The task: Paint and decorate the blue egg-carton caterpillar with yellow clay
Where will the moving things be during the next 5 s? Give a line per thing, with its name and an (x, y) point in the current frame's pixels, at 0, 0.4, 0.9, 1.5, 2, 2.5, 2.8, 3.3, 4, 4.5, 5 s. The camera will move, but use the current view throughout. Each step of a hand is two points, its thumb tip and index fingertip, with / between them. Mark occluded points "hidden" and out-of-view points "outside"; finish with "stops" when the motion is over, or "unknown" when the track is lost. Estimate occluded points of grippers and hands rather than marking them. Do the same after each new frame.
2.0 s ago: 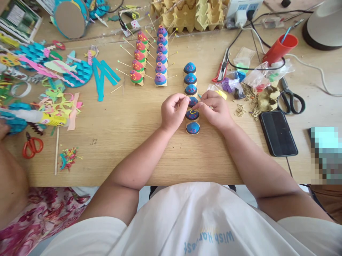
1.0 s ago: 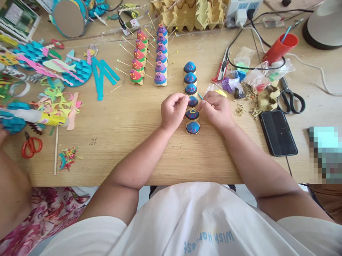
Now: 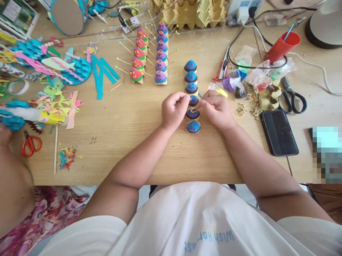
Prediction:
small clear plastic bag of yellow clay: (219, 90) (219, 90) (219, 90) (219, 90) (219, 90) (219, 90) (219, 90) (218, 87) (204, 87) (204, 90) (201, 92)
left hand: (188, 94)/(189, 102) (189, 93)/(189, 101) (190, 94)/(189, 102) (191, 99)/(191, 98) (191, 97)/(190, 96) (190, 93)/(189, 94) (186, 88)/(185, 90) (189, 89)/(188, 91) (192, 93)/(193, 95) stops
right hand: (198, 100)/(195, 110) (198, 97)/(198, 108) (197, 100)/(198, 111) (196, 100)/(197, 111) (197, 99)/(199, 111) (217, 84)/(210, 89) (211, 95)/(216, 82) (213, 92)/(216, 85) (201, 96)/(198, 88) (199, 95)/(201, 94) (202, 92)/(201, 94)

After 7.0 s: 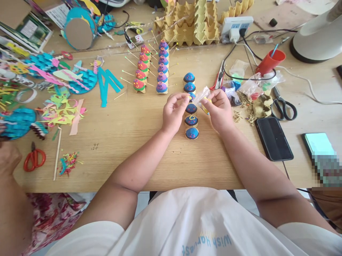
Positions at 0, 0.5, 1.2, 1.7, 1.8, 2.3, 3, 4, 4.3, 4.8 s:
small clear plastic bag of yellow clay: (203, 100) (210, 94) stops
small piece of yellow clay: (190, 97) (189, 97) (196, 103) (195, 102) (199, 102) (198, 103) (201, 107) (199, 102) (202, 102) (206, 102)
left hand: (187, 97)/(187, 96) (189, 98)/(190, 98) (194, 102)/(196, 106) (190, 99)/(196, 106) (190, 98)/(196, 105) (188, 97)/(192, 101) (201, 107)/(200, 107) (191, 99)/(196, 104) (189, 98)/(194, 102) (188, 97)/(193, 102)
right hand: (202, 99)/(208, 99) (212, 94)/(218, 83) (196, 104)/(195, 102) (197, 104)/(197, 106) (201, 101)/(201, 109) (199, 101)/(198, 108) (202, 100)/(200, 115) (197, 103)/(196, 101) (201, 101)/(203, 99) (209, 92)/(205, 111)

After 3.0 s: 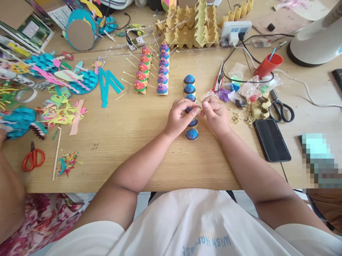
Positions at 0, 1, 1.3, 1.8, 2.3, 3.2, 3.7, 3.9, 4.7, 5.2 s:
small piece of yellow clay: (201, 109) (199, 103) (201, 103) (206, 104) (201, 103) (206, 104) (196, 104) (199, 104) (198, 105) (198, 102)
left hand: (200, 108)/(200, 109) (191, 100)/(196, 106) (189, 99)/(194, 104) (188, 98)/(193, 103) (188, 98)/(193, 103) (189, 98)/(193, 103) (192, 100)/(195, 104) (198, 106)/(199, 104) (196, 103)/(195, 105) (194, 102)/(196, 102)
right hand: (202, 102)/(199, 116) (197, 105)/(196, 103) (200, 102)/(203, 101) (209, 94)/(204, 113) (201, 99)/(199, 108) (209, 92)/(205, 110) (199, 101)/(199, 107) (202, 98)/(198, 111) (195, 107)/(193, 106) (200, 100)/(197, 109)

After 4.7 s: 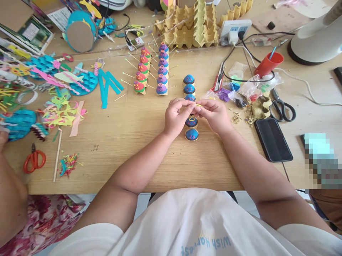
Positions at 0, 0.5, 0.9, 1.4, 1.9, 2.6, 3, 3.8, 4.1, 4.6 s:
left hand: (196, 103)/(195, 105) (193, 103)/(196, 102) (198, 106)/(199, 104) (196, 105)/(197, 106) (195, 103)/(192, 109) (193, 102)/(192, 111) (190, 100)/(193, 104) (200, 109)/(200, 108) (196, 104)/(195, 108) (196, 104)/(194, 110)
right hand: (195, 107)/(192, 106) (200, 100)/(197, 109) (201, 100)/(197, 116) (204, 98)/(197, 117) (209, 97)/(193, 106) (194, 107)/(192, 109) (201, 102)/(201, 114) (203, 103)/(200, 120) (205, 101)/(198, 108) (197, 107)/(196, 104)

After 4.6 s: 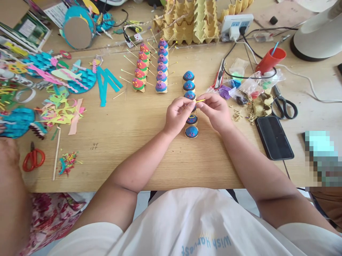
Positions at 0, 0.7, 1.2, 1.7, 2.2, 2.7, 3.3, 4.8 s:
left hand: (196, 101)/(194, 108) (191, 98)/(194, 107) (200, 106)/(199, 100) (197, 101)/(195, 105) (194, 100)/(194, 106) (197, 102)/(196, 100) (196, 101)/(194, 105) (197, 102)/(196, 104)
right hand: (197, 105)/(196, 101) (206, 96)/(203, 111) (209, 94)/(205, 113) (218, 91)/(201, 109) (200, 101)/(199, 104) (201, 98)/(198, 108) (193, 109)/(191, 98) (212, 92)/(196, 108)

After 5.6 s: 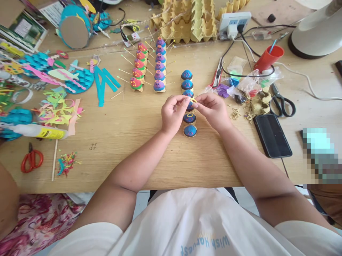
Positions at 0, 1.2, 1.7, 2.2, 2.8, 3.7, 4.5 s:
left hand: (189, 97)/(189, 99) (191, 97)/(191, 105) (193, 98)/(192, 106) (186, 95)/(192, 101) (191, 98)/(192, 100) (191, 97)/(193, 104) (189, 96)/(190, 106)
right hand: (192, 106)/(194, 103) (209, 90)/(196, 105) (194, 102)/(195, 104) (199, 95)/(195, 109) (199, 98)/(197, 103) (206, 89)/(202, 103) (204, 92)/(201, 104)

